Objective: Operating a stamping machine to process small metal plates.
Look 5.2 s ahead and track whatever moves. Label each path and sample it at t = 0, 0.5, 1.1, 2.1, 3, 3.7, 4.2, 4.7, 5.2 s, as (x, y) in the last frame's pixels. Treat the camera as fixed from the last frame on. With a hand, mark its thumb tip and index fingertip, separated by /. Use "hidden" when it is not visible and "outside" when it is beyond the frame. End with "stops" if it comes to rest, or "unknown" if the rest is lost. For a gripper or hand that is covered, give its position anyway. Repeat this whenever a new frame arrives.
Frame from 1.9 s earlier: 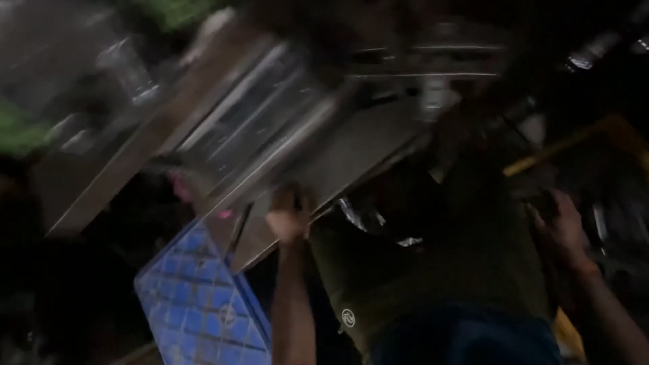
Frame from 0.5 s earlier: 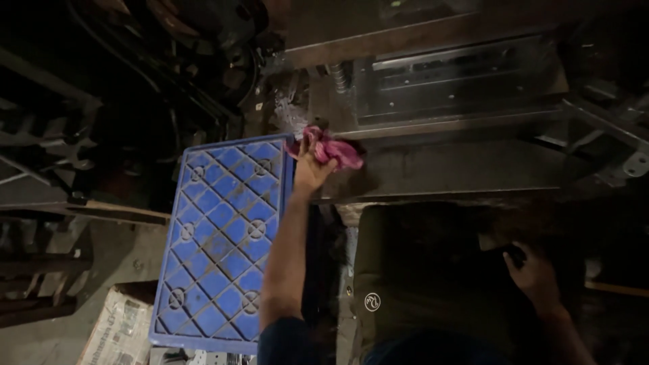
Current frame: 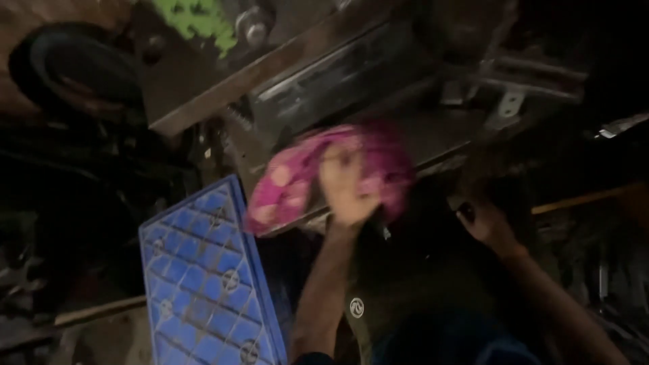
pink cloth rag: (324, 172) (415, 131) (229, 200) (213, 173) (259, 167) (225, 146) (223, 207) hidden hidden
left hand: (380, 179)/(359, 150) (434, 130)/(435, 127) (226, 208)/(211, 192) (234, 144)/(223, 141) (292, 188)/(279, 177) (234, 134)/(243, 138) (227, 323)/(202, 327) outside outside
right hand: (461, 216)/(469, 208) (468, 212)/(472, 199) (456, 216)/(455, 197) (455, 207)/(454, 195) (461, 209)/(464, 196) (449, 208)/(453, 197) (462, 182)/(475, 180) (459, 205)/(469, 199) (454, 208)/(463, 201)

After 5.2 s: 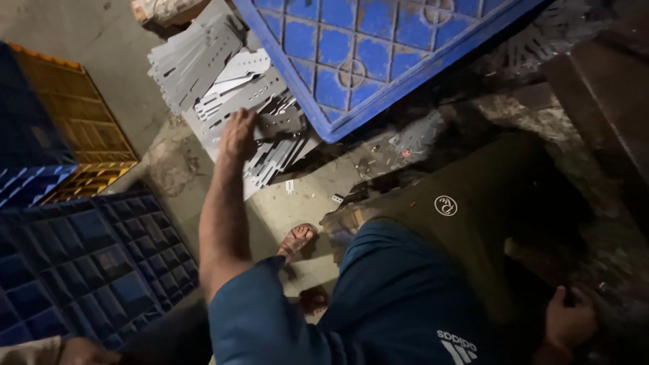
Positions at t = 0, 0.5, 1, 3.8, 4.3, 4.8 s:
stack of flat metal plates: (269, 122) (258, 106) (261, 99) (248, 93) (362, 127) (550, 183)
left hand: (249, 135)/(257, 114) (255, 124)/(240, 104) (246, 112)/(243, 113) (247, 106)/(228, 104) (224, 113)/(222, 117) (535, 200)/(534, 176)

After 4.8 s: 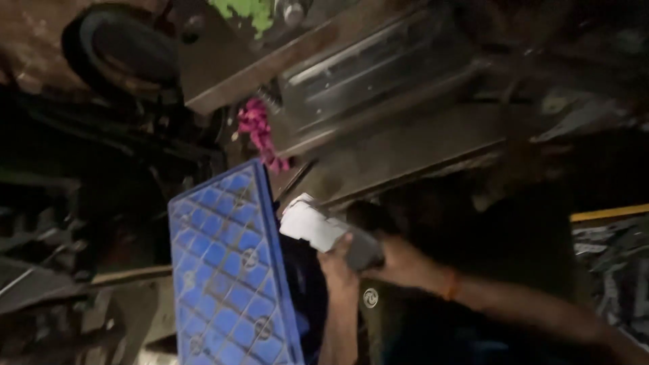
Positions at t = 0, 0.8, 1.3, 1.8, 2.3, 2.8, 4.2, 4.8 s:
stack of flat metal plates: (330, 233) (365, 163) (368, 147) (376, 150) (379, 147) (379, 147) (375, 146) (376, 135)
left hand: (348, 238)/(337, 229) (333, 170)/(310, 165) (335, 150)/(324, 153) (326, 152)/(322, 152) (330, 151)/(330, 153) (335, 149)/(329, 151) (381, 157)/(365, 139) (373, 157)/(361, 139)
right hand: (361, 284)/(361, 240) (401, 163)/(394, 136) (416, 132)/(423, 112) (422, 125)/(434, 109) (419, 122)/(432, 116) (430, 121)/(435, 124) (393, 158)/(390, 130) (396, 154)/(392, 134)

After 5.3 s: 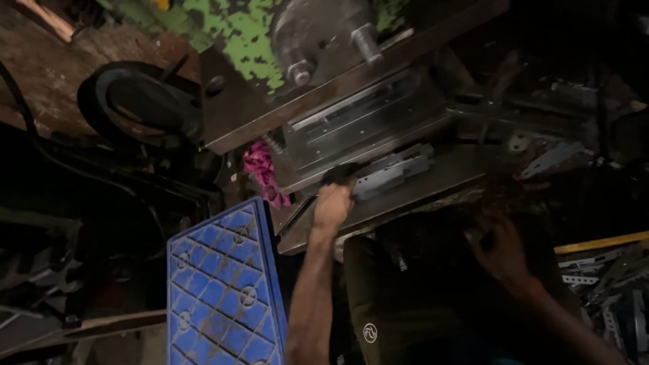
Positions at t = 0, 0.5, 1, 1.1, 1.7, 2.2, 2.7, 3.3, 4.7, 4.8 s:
slotted metal plate: (360, 170) (369, 108) (352, 112) (352, 112) (352, 112) (430, 160) (538, 240) (527, 170) (507, 227) (501, 226)
slotted metal plate: hidden hidden hidden hidden hidden (352, 155) (358, 116) (358, 116) (515, 236) (510, 235)
left hand: (354, 193)/(353, 183) (343, 135)/(349, 117) (370, 179)/(366, 162) (371, 178)/(367, 167) (363, 186)/(367, 177) (346, 175)/(347, 154) (377, 155)/(371, 137) (353, 181)/(351, 174) (371, 149)/(364, 130) (369, 177)/(363, 162)
right hand: (467, 237)/(478, 219) (488, 252)/(499, 236) (487, 244)/(497, 231) (493, 239)/(501, 227) (391, 156)/(393, 132) (432, 183)/(440, 167) (521, 234)/(513, 238) (503, 185)/(508, 186) (515, 231)/(500, 224) (513, 234)/(498, 224)

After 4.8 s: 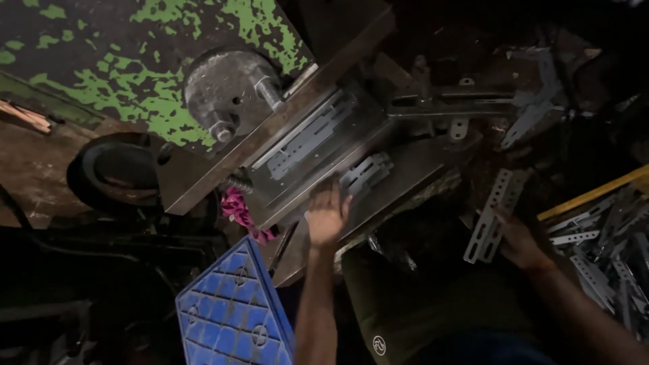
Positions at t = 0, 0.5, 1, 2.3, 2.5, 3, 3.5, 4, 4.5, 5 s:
slotted metal plate: (488, 215) (478, 192) (324, 210) (480, 227) (466, 211) (356, 201) (304, 218) (469, 222) (438, 235) (356, 234)
slotted metal plate: (504, 217) (506, 173) (341, 193) (489, 223) (474, 211) (369, 187) (316, 200) (468, 211) (442, 220) (373, 215)
slotted metal plate: (309, 139) (309, 139) (309, 139) (474, 222) (484, 202) (368, 179) (315, 193) (463, 204) (439, 212) (372, 208)
slotted metal plate: hidden hidden hidden (299, 154) (299, 154) (299, 154) (305, 190) (454, 197) (430, 207) (361, 206)
slotted metal plate: hidden hidden hidden hidden hidden hidden hidden (294, 149) (288, 168) (288, 168)
left hand: (347, 199)/(337, 185) (325, 206)/(326, 206) (345, 222)/(347, 208) (332, 215)/(323, 197) (311, 217)/(309, 206) (317, 229)/(318, 222) (317, 235)/(317, 218) (299, 165)/(294, 148) (341, 207)/(326, 200) (342, 212)/(329, 200)
right hand: (505, 217)/(489, 208) (478, 193)/(481, 191) (359, 184)/(347, 171) (480, 227)/(464, 219) (454, 214)/(453, 220) (383, 183)/(380, 166) (336, 191)/(331, 185) (480, 233)/(487, 210) (459, 237)/(459, 213) (396, 216)/(388, 198)

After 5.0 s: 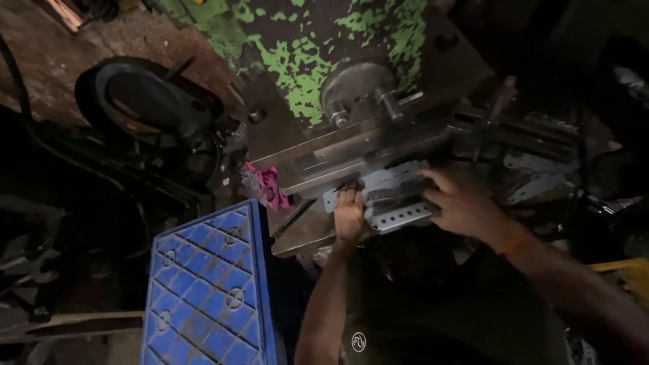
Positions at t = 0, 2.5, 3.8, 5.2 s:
slotted metal plate: hidden hidden (360, 132) (507, 262)
left hand: (370, 201)/(361, 187) (318, 211)/(311, 209) (375, 194)/(367, 176) (354, 145)/(356, 128)
right hand: (432, 215)/(428, 197) (630, 353)/outside (478, 252)/(482, 237) (519, 249)/(507, 246)

